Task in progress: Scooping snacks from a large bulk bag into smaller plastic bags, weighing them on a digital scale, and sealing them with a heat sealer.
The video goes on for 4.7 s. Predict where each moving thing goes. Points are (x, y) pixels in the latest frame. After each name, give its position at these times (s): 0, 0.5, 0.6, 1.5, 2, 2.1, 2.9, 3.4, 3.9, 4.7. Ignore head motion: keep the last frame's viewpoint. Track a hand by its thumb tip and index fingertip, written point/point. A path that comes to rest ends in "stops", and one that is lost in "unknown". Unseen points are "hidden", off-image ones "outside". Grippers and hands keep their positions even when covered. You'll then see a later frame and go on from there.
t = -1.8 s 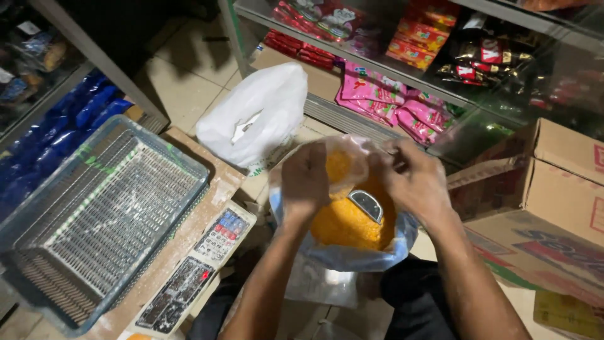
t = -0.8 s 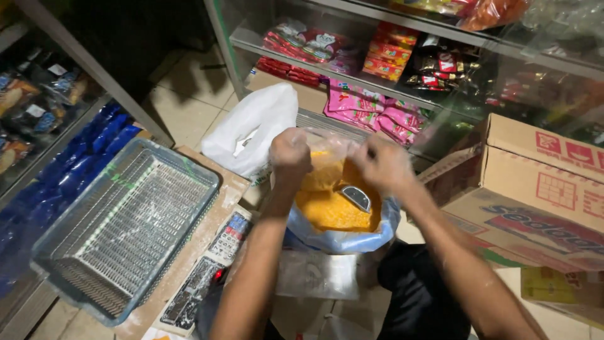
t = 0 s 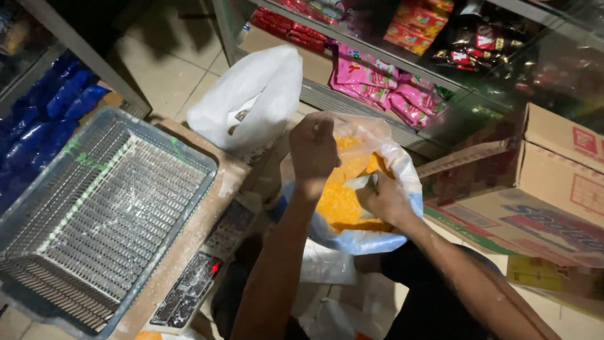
small clear plastic bag of orange crumbs: (354, 147) (357, 147) (359, 151) (371, 169) (363, 157) (360, 156) (359, 147) (355, 153) (357, 158) (345, 148)
metal scoop: (361, 190) (354, 197) (359, 198) (407, 140) (381, 132) (391, 128) (360, 187) (405, 219) stops
left hand: (327, 124)/(334, 131) (329, 119)/(336, 120) (331, 119)/(338, 119) (360, 134)/(369, 136) (347, 129)/(349, 135) (335, 126)/(338, 130) (328, 119)/(333, 131) (334, 132)/(330, 120) (332, 129)/(325, 122) (310, 108)/(305, 97)
right hand: (363, 187)/(370, 186) (369, 180)/(368, 184) (375, 185)/(373, 189) (429, 141)/(426, 139) (386, 117)/(388, 108) (389, 120)/(404, 111) (363, 189)/(364, 180) (382, 163)/(380, 153) (388, 158)/(383, 150) (365, 148)/(370, 156)

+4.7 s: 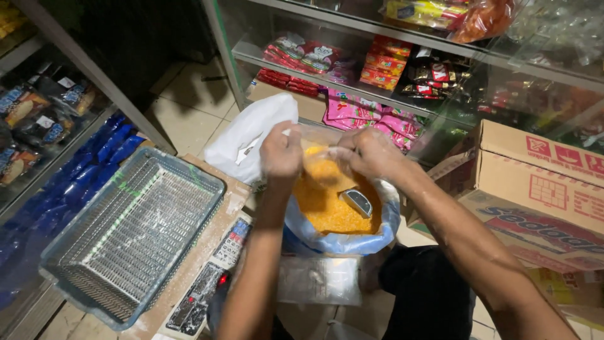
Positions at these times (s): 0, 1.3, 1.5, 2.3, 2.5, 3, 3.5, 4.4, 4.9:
small clear plastic bag of orange crumbs: (322, 161) (342, 153) (344, 161) (341, 164) (342, 163) (348, 171) (350, 175) (347, 169) (342, 162)
left hand: (293, 132)/(290, 125) (336, 201)/(335, 186) (309, 175)/(344, 163) (319, 177)/(321, 173) (327, 179)/(324, 174) (327, 182)/(327, 172) (322, 173)/(331, 170) (329, 189)/(329, 176) (317, 171)/(332, 161)
right hand: (335, 157)/(341, 165) (352, 145)/(363, 156) (352, 150)/(363, 161) (354, 154)/(368, 166) (353, 152)/(365, 165) (360, 151)/(370, 163) (359, 146)/(367, 160) (359, 142)/(366, 156) (361, 138)/(368, 153)

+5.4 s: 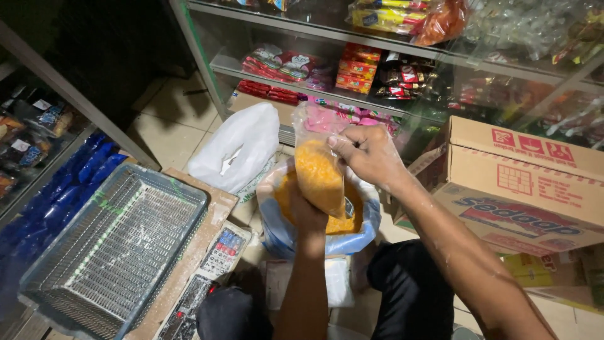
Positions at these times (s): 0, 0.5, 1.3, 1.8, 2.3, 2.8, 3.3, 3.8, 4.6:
small clear plastic bag of orange crumbs: (320, 164) (323, 167) (324, 163) (325, 157) (327, 163) (318, 159) (320, 159) (320, 168) (163, 189)
left hand: (300, 176)/(306, 167) (293, 184)/(330, 182) (308, 184)/(332, 183) (302, 179)/(321, 188) (302, 165)/(309, 169) (346, 187)/(293, 159) (345, 211)/(331, 194) (301, 138)/(289, 129) (88, 182)/(96, 191)
right hand: (330, 142)/(337, 156) (333, 141)/(340, 154) (331, 140)/(337, 151) (334, 143)/(343, 155) (338, 143)/(346, 155) (323, 153)/(337, 164) (327, 145)/(340, 155) (318, 153)/(332, 155) (144, 163)/(172, 158)

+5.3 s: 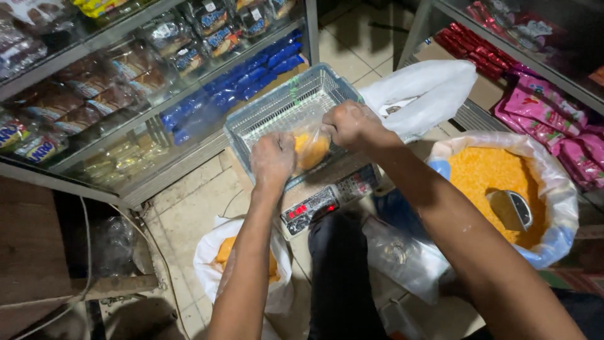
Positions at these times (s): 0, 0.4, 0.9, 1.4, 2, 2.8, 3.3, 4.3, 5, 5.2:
metal scoop: (511, 210) (511, 210) (511, 210) (511, 210) (511, 210) (501, 195) (476, 129) (312, 127) (322, 132) (319, 131)
left hand: (290, 139)/(291, 147) (293, 142)/(287, 151) (289, 151)/(266, 133) (310, 116)/(297, 137) (449, 163)/(449, 167) (471, 216)/(467, 211) (396, 239)/(399, 236) (296, 177)/(277, 167) (300, 163)/(303, 152) (308, 163)/(298, 147)
right hand: (322, 129)/(328, 131) (303, 122)/(322, 135) (311, 125)/(324, 127) (334, 124)/(332, 116) (459, 149)/(448, 140) (514, 201)/(510, 190) (487, 140)/(499, 126) (331, 119)/(331, 106) (332, 135)/(336, 124) (333, 141)/(334, 134)

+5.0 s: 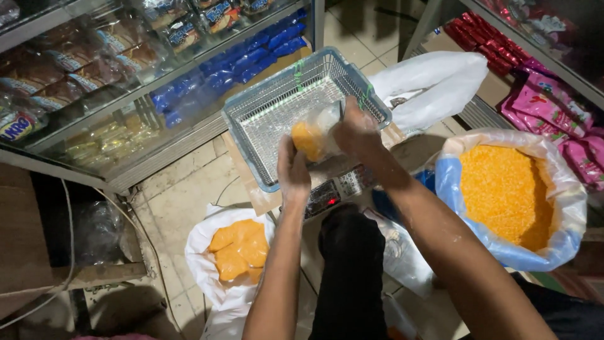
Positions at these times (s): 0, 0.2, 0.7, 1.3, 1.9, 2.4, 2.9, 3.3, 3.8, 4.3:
metal scoop: (329, 121) (327, 119) (337, 118) (349, 121) (415, 127) (521, 180) (522, 175) (528, 166) (361, 107) (319, 118)
left hand: (302, 153)/(306, 141) (311, 153)/(301, 135) (292, 152)/(292, 143) (278, 159)/(274, 148) (323, 144)/(324, 135) (464, 174)/(468, 171) (451, 180)/(453, 174) (415, 186)/(419, 177) (289, 156)/(278, 145) (306, 153)/(304, 140)
right hand: (339, 125)/(343, 113) (340, 131)/(341, 123) (357, 120)/(355, 103) (362, 130)/(374, 117) (425, 135)/(432, 126) (544, 186)/(554, 177) (536, 184)/(545, 172) (547, 158)/(567, 162) (389, 105)/(394, 76) (336, 115)/(336, 104)

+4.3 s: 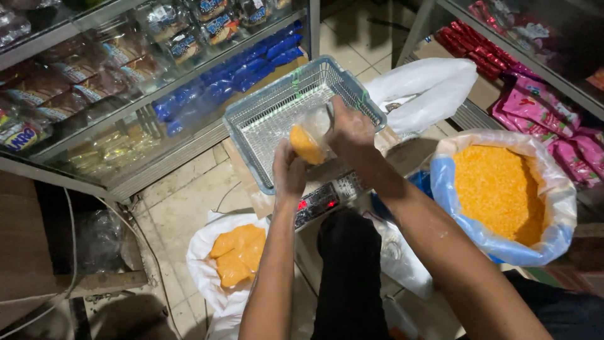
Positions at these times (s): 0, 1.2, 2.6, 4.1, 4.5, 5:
metal scoop: (320, 122) (340, 121) (508, 163) (305, 121) (309, 127) (321, 126)
left hand: (308, 156)/(306, 143) (289, 159)/(276, 143) (452, 175)/(452, 162) (290, 147)/(284, 140) (285, 150)/(292, 152) (304, 146)/(292, 134)
right hand: (336, 120)/(335, 109) (360, 125)/(362, 110) (534, 172)/(545, 154) (319, 117)/(309, 117) (323, 113)/(315, 117) (332, 130)/(332, 119)

